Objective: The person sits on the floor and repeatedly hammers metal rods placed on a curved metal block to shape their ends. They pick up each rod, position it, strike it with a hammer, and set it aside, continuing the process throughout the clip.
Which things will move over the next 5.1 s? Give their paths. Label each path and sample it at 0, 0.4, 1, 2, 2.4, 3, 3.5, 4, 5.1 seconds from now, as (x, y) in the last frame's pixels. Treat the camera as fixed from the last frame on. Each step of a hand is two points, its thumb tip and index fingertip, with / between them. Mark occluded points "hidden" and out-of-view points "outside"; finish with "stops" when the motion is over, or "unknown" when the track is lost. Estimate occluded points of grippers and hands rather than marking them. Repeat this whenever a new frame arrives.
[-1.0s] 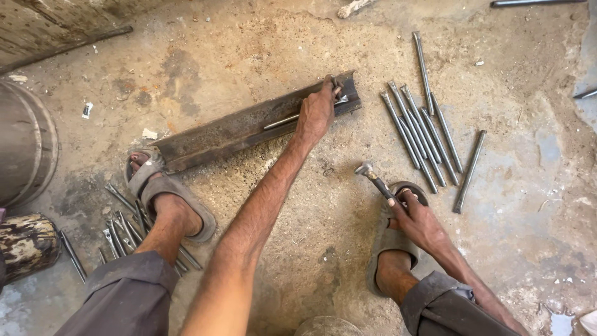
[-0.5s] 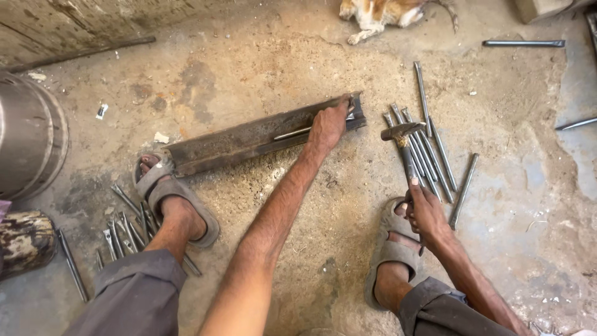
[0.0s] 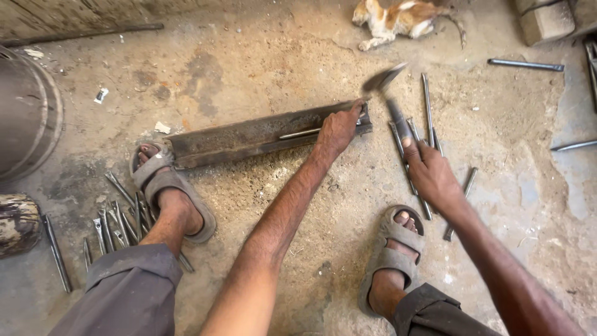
hammer with dark handle: (396, 112) (410, 108) (426, 98) (410, 128) (411, 218) (398, 228) (397, 228) (397, 229) (409, 111)
small thin metal pin: hidden hidden hidden hidden (328, 120) (320, 116) (331, 108) (355, 109) hidden
left hand: (348, 117)/(359, 96) (347, 120)/(359, 97) (347, 117)/(356, 97) (349, 114)/(353, 98) (326, 134)/(316, 119) (312, 137)/(310, 113) (325, 115)/(320, 107) (352, 114)/(351, 98) (347, 112)/(356, 98)
right hand: (412, 144)/(408, 160) (414, 149)/(412, 162) (424, 143)/(417, 156) (419, 160)/(413, 180) (421, 242)/(413, 255) (408, 251)/(408, 250) (407, 251)/(407, 249) (407, 251)/(407, 249) (419, 154)/(412, 173)

